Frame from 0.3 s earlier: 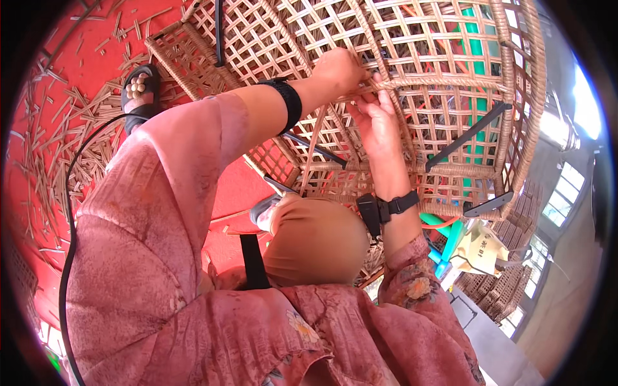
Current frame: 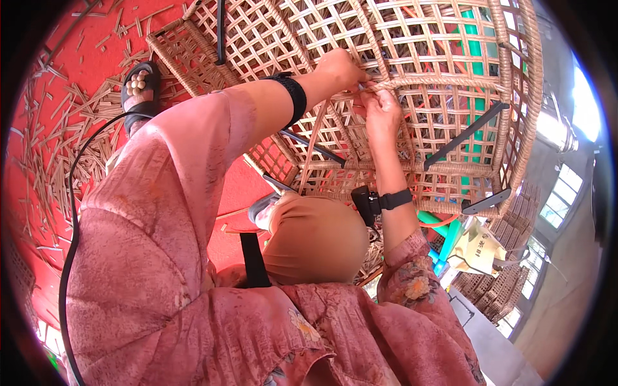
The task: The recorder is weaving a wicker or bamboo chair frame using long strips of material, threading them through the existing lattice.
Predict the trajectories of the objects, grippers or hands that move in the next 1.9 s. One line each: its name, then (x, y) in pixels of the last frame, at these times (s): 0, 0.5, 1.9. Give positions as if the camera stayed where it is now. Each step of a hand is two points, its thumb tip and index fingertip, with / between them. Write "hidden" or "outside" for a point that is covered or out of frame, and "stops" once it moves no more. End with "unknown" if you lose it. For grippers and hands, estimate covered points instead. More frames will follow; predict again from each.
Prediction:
woven wicker chair frame: (372, 80) (372, 80) (359, 53)
long wicker weaving strip: (317, 125) (314, 128) (283, 143)
left hand: (367, 78)/(352, 80) (365, 81)/(351, 86) (171, 69)/(177, 69)
right hand: (364, 95)/(364, 82) (361, 100)/(368, 79) (357, 84)/(351, 91)

